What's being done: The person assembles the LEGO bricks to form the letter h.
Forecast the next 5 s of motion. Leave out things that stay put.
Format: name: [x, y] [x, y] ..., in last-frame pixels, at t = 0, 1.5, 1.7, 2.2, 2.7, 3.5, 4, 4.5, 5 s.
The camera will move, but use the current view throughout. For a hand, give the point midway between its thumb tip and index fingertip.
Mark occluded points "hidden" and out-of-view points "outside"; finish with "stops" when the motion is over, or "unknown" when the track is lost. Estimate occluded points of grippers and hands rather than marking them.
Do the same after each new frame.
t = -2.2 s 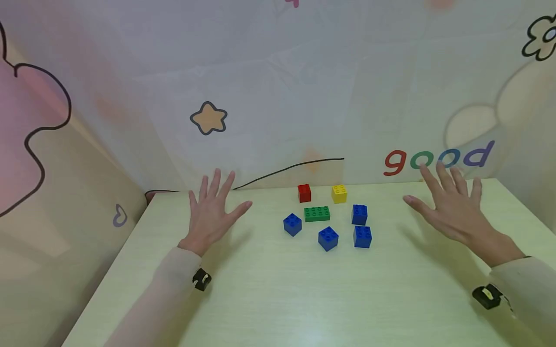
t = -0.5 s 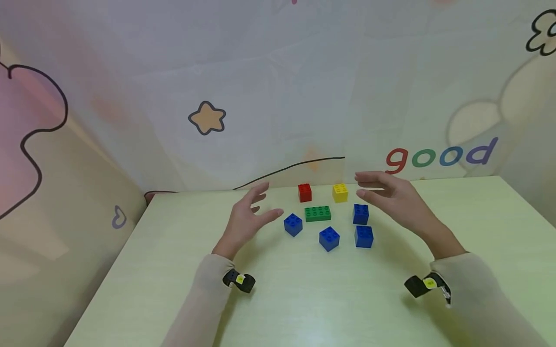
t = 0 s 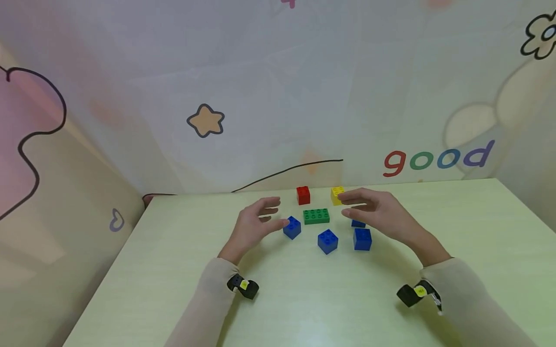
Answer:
blue square LEGO brick: [328, 241] [327, 241] [327, 241] [327, 240] [325, 222] [300, 203] [297, 207] [292, 214] [291, 216]
left hand: [287, 207] [293, 220] [293, 220] [292, 221] stops
right hand: [341, 203] [329, 230] [329, 231] [329, 231] [330, 215] [304, 197] [302, 201] [297, 207] [297, 208]

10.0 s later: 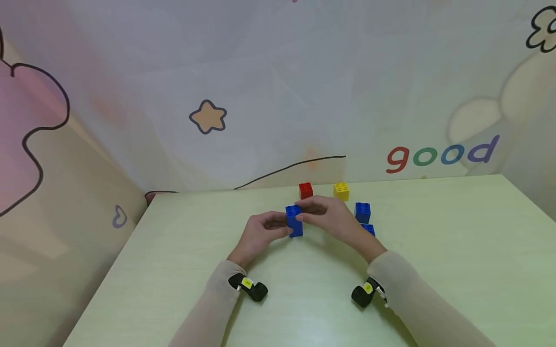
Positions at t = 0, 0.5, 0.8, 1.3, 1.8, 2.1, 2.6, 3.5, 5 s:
right hand: [299, 209] [309, 203] [322, 200] [344, 195] [357, 197] [365, 201] [371, 209] [367, 221] [367, 225]

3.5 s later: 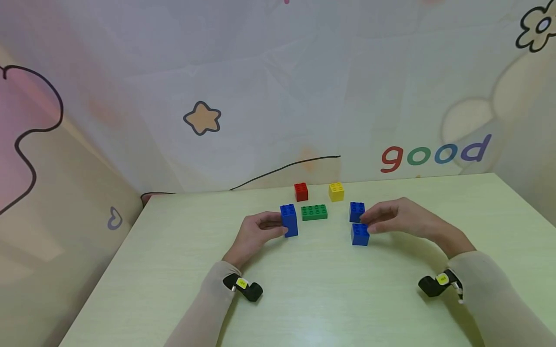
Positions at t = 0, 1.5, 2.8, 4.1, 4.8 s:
left hand: [288, 220] [288, 221] [286, 215] [330, 189] [351, 189]

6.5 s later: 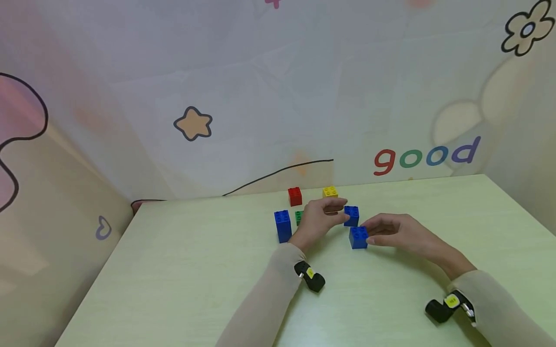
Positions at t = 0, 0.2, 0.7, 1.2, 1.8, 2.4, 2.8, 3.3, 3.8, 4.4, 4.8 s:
blue square LEGO brick: [351, 216] [351, 216] [352, 216] [352, 213] [358, 210] [360, 222] stops
left hand: [346, 207] [346, 208] [346, 208] [347, 205] [351, 204] [352, 214] [353, 216] stops

